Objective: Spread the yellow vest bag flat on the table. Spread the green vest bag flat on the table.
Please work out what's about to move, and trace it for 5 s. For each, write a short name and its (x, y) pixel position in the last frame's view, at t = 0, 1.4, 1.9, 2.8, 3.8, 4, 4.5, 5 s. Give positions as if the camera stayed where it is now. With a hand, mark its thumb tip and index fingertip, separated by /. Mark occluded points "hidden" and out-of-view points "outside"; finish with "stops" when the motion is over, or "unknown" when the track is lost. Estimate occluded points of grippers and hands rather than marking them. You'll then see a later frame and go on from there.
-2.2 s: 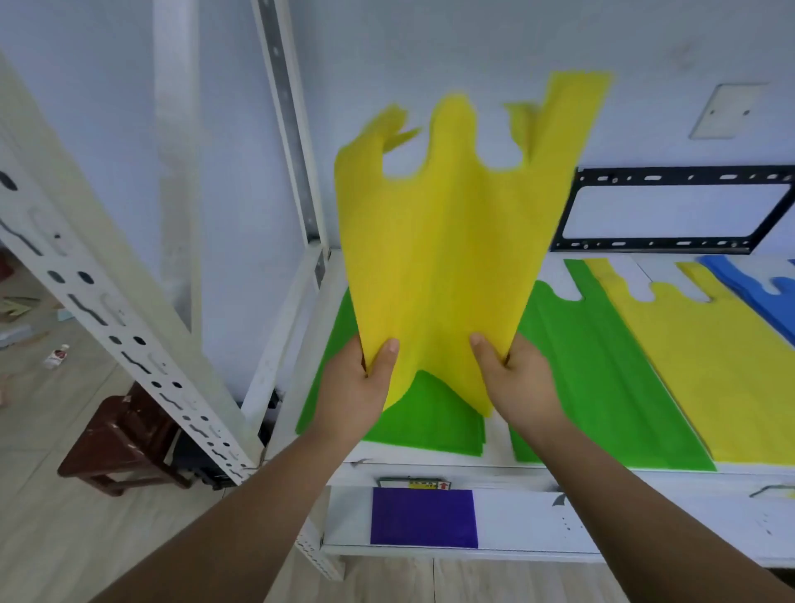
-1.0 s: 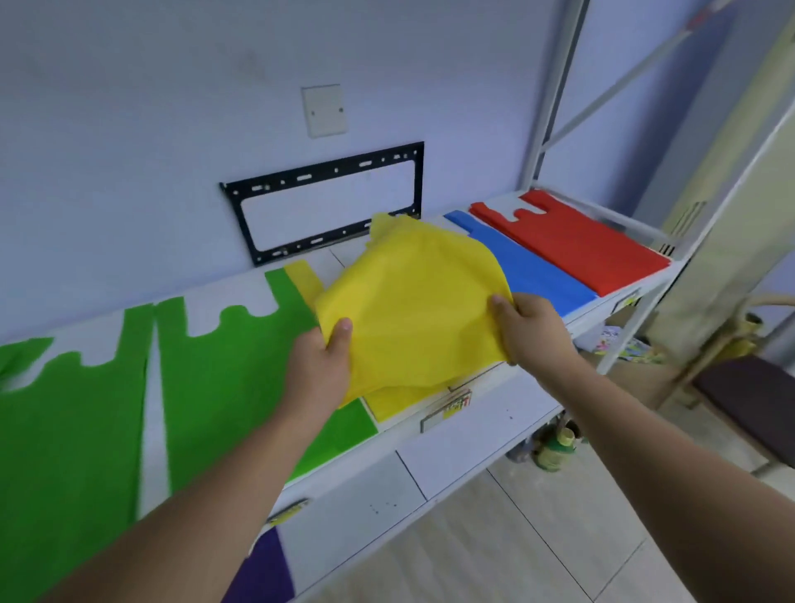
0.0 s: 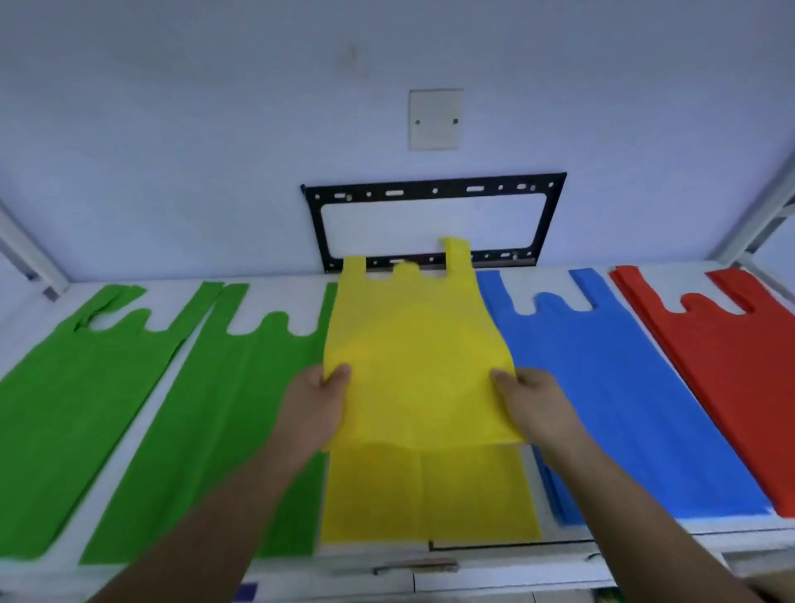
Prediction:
yellow vest bag: (416, 354) (424, 421) (423, 414) stops
green vest bag: (68, 410) (68, 410) (68, 410) (68, 410) (65, 423) (46, 441) (44, 447) (13, 489)
left hand: (346, 362)/(342, 392) (356, 443)/(342, 459) (353, 433)/(345, 434) (17, 557)/outside outside outside outside outside
right hand: (493, 370)/(504, 395) (501, 450)/(528, 465) (498, 450)/(520, 444) (183, 501)/(213, 445) (17, 472)/(7, 503) outside/(5, 570) outside/(72, 538) outside/(3, 562)

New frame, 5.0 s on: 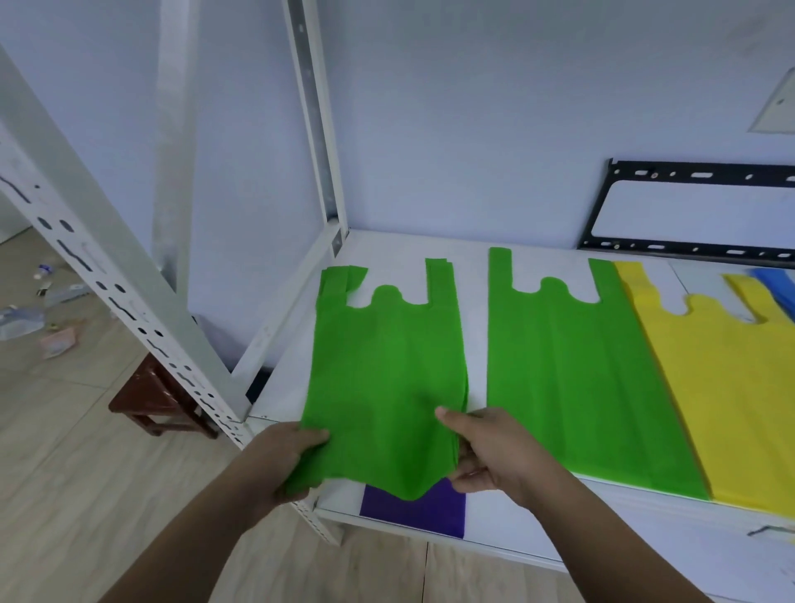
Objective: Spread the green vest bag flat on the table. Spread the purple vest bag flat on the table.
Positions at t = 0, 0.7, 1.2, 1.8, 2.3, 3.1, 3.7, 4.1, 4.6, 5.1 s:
green vest bag: (388, 385) (411, 400) (567, 200) (655, 153) (568, 367) (574, 388) stops
purple vest bag: (416, 512) (416, 512) (416, 512) (416, 512) (416, 512) (416, 512) (416, 512) (416, 512) (416, 455) (417, 470)
left hand: (327, 438)/(326, 455) (351, 410)/(357, 430) (462, 147)/(474, 161) (586, 86)/(586, 112) (516, 358)/(512, 377) (512, 375)/(507, 378) (365, 511)/(377, 500) (350, 524)/(345, 515) (380, 497)/(360, 510) (377, 517)/(374, 517)
right hand: (435, 414)/(439, 437) (481, 421)/(492, 450) (725, 130)/(706, 152) outside/(781, 129) (662, 402)/(668, 435) (651, 410)/(691, 390) (471, 533)/(497, 506) (433, 575)/(445, 557) (442, 521)/(456, 528) (446, 540)/(449, 541)

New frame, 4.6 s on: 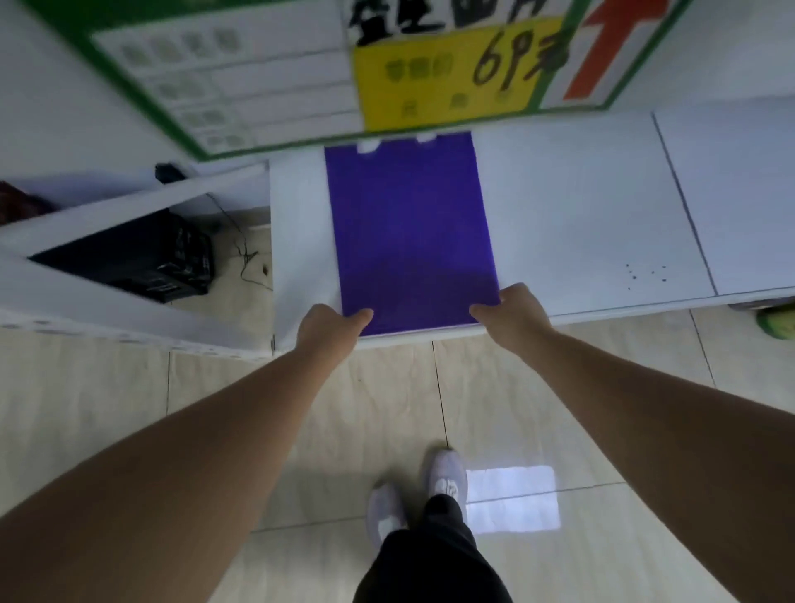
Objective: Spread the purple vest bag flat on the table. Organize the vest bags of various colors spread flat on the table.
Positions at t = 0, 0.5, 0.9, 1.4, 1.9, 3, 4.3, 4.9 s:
purple vest bag: (410, 230) (418, 251) (412, 324) (431, 388) hidden outside outside outside
left hand: (369, 307)/(344, 332) (374, 334)/(369, 335) (374, 417)/(368, 414) (336, 423)/(347, 432) unknown
right hand: (474, 309)/(492, 312) (485, 331)/(487, 331) (465, 380)/(475, 386) (532, 415)/(519, 418) unknown

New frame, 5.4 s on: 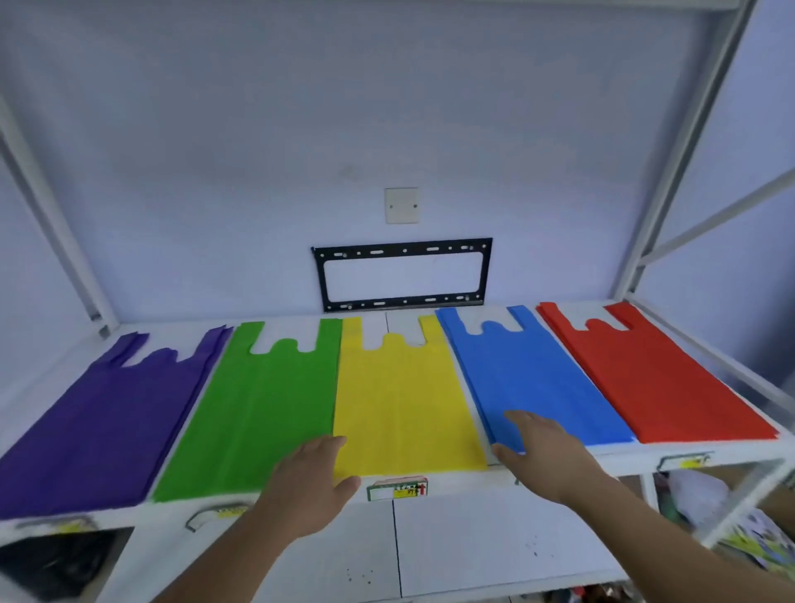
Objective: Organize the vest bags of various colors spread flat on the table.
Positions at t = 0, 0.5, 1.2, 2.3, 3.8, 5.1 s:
left hand: (359, 472)/(342, 429) (348, 496)/(332, 450) (254, 375)/(236, 365) (304, 382)/(295, 355) (385, 478)/(390, 412) (485, 386)/(474, 365)
right hand: (493, 442)/(507, 406) (414, 434)/(417, 403) (291, 374)/(298, 364) (301, 330)/(290, 320) (418, 369)/(420, 355) (519, 359)/(525, 346)

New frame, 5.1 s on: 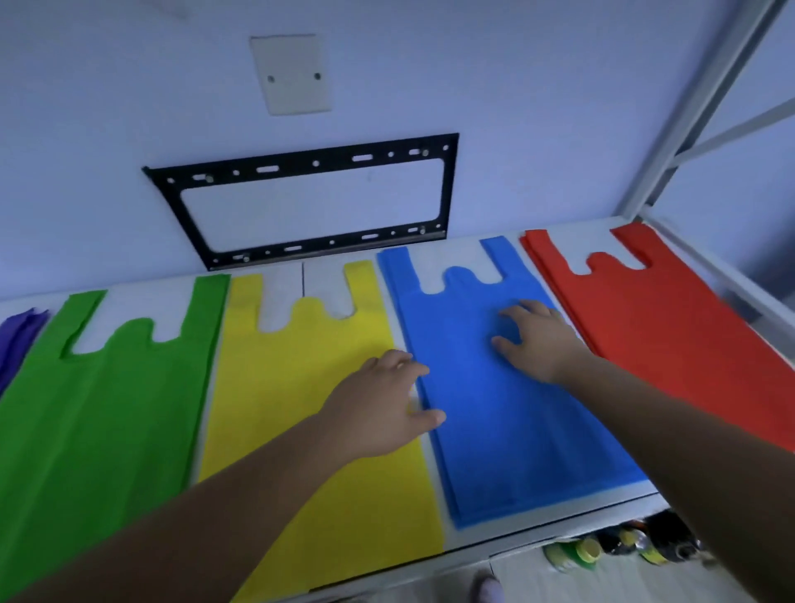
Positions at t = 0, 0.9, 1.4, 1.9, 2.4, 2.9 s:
left hand: (443, 412)/(428, 363) (466, 326)/(423, 283) (617, 346)/(596, 307) (640, 348)/(598, 293) (638, 354)/(587, 281) (618, 338)/(572, 292)
right hand: (496, 340)/(504, 312) (504, 295)/(503, 265) (633, 313)/(634, 290) (647, 287)/(649, 275) (633, 262)/(628, 246) (642, 298)/(636, 271)

